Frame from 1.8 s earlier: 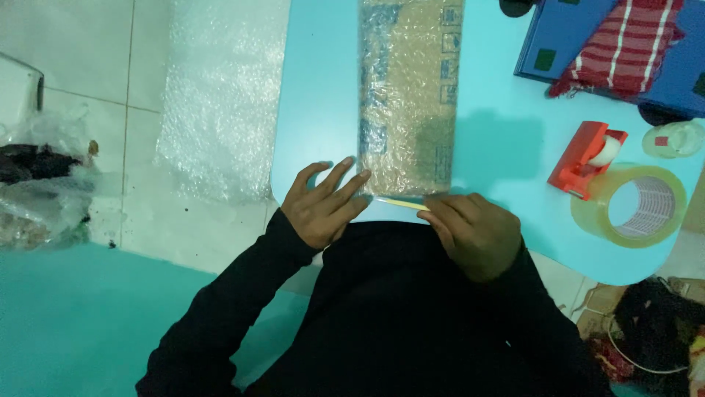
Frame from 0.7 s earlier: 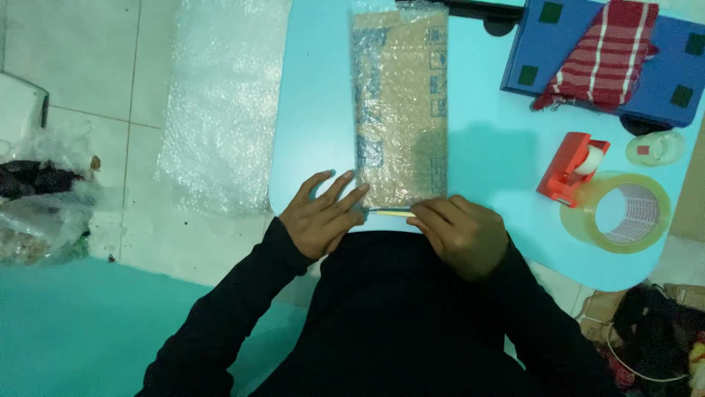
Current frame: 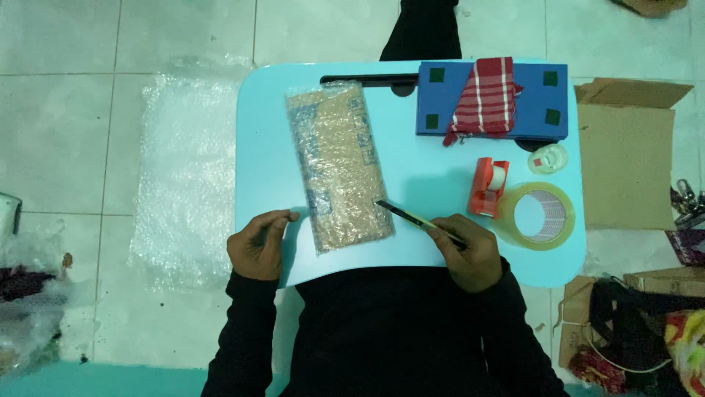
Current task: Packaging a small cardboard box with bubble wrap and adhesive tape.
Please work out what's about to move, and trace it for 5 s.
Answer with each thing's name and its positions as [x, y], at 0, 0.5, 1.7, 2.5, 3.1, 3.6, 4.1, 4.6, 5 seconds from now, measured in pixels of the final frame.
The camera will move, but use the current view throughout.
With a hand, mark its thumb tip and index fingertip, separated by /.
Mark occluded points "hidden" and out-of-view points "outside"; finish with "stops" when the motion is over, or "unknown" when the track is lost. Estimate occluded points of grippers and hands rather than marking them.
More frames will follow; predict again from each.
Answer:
bubble-wrapped cardboard box: [339, 168] [339, 168] [339, 168] [339, 168] [337, 166] [338, 177] [343, 197] stops
yellow utility knife: [421, 223] [423, 222] [419, 227] [423, 235] [433, 228] [428, 227] [432, 225] [401, 124] [411, 182]
red tape dispenser: [488, 187] [488, 187] [488, 187] [488, 187] [488, 187] [488, 187] [488, 187] [488, 187] [480, 209]
left hand: [280, 217]/[283, 209] [277, 216]/[281, 209] [268, 219]/[277, 231] [273, 218]/[284, 198] [373, 248]/[365, 201] [371, 266]/[372, 220] [308, 203]/[303, 163] [325, 123]/[320, 101] [311, 179]/[280, 146]
right hand: [433, 231]/[434, 223] [434, 230]/[434, 224] [431, 236]/[430, 229] [432, 241]/[435, 236] [443, 235]/[444, 231] [441, 235]/[442, 230] [439, 236]/[441, 229] [414, 141]/[419, 134] [416, 200]/[415, 193]

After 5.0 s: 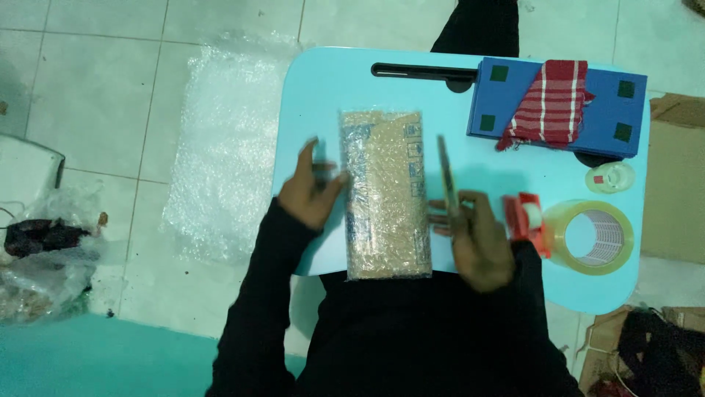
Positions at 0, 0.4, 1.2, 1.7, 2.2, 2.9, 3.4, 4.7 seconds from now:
bubble-wrapped cardboard box: [386, 194] [372, 191] [404, 198] [399, 203] [395, 201] [391, 196] [389, 197] [386, 208]
yellow utility knife: [449, 185] [419, 187] [476, 228] [462, 198] [457, 185] [464, 158] stops
red tape dispenser: [527, 224] [520, 238] [522, 228] stops
left hand: [344, 173]/[314, 134] [349, 196]/[316, 153] [416, 242]/[405, 190] [409, 258]/[398, 210] [402, 200]/[422, 159] [404, 198]/[412, 168] [412, 190]/[419, 153] [361, 204]/[320, 153]
right hand: [454, 205]/[452, 197] [431, 198]/[425, 193] [475, 246]/[464, 227] [464, 212]/[453, 197] [457, 210]/[469, 187] [413, 222]/[429, 196] [419, 218]/[425, 196] [399, 215]/[418, 175]

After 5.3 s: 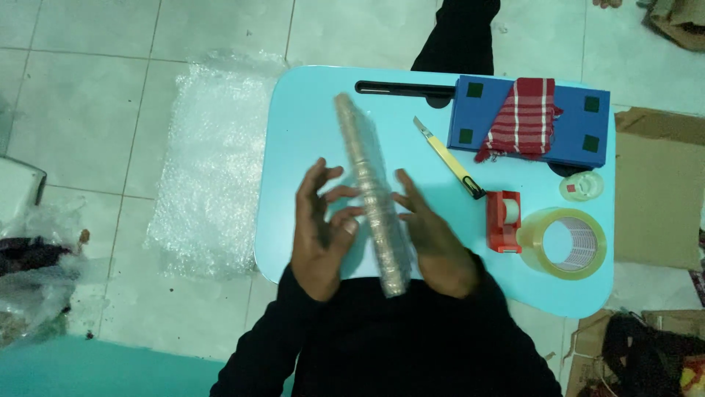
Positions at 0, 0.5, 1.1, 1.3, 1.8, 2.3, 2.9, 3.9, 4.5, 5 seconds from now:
bubble-wrapped cardboard box: [372, 195] [394, 194] [381, 202] [377, 202] [377, 203] [377, 203] [381, 208] [365, 210] stops
left hand: [358, 219]/[327, 163] [362, 227]/[341, 182] [349, 231]/[332, 191] [346, 229]/[333, 189] [373, 252]/[364, 196] [383, 295]/[389, 225] [352, 283]/[377, 230] [289, 222]/[270, 189] [336, 197]/[327, 170] [336, 230]/[319, 191]
right hand: [409, 209]/[399, 181] [427, 224]/[430, 183] [412, 232]/[422, 199] [413, 238]/[422, 201] [397, 260]/[399, 218] [394, 269]/[398, 217] [395, 279]/[382, 249] [445, 220]/[451, 195] [402, 242]/[407, 202] [378, 201]/[366, 185]

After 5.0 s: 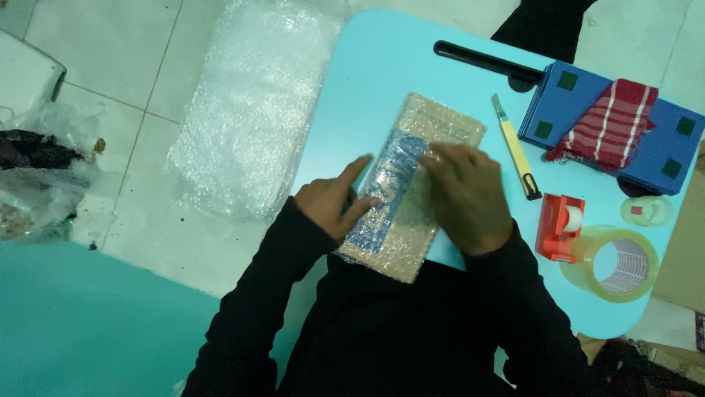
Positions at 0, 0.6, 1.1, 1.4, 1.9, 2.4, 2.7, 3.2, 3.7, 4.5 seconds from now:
bubble-wrapped cardboard box: [410, 187] [413, 186] [411, 185] [411, 186] [410, 183] [408, 188] [410, 189] [413, 189] [405, 206] [402, 209]
left hand: [378, 199]/[364, 152] [372, 188]/[389, 168] [379, 180]/[392, 166] [381, 182]/[394, 172] [383, 175]/[391, 162] [356, 161]/[353, 161] [373, 177]/[347, 150] [355, 165]/[346, 143] [355, 168]/[345, 142] [358, 171]/[351, 147]
right hand: [429, 176]/[422, 158] [403, 207]/[401, 171] [402, 200]/[399, 174] [404, 198]/[410, 171] [402, 195]/[409, 171] [399, 204]/[402, 175] [395, 201]/[395, 169] [385, 196]/[379, 167] [378, 213]/[380, 178] [376, 230]/[377, 193]

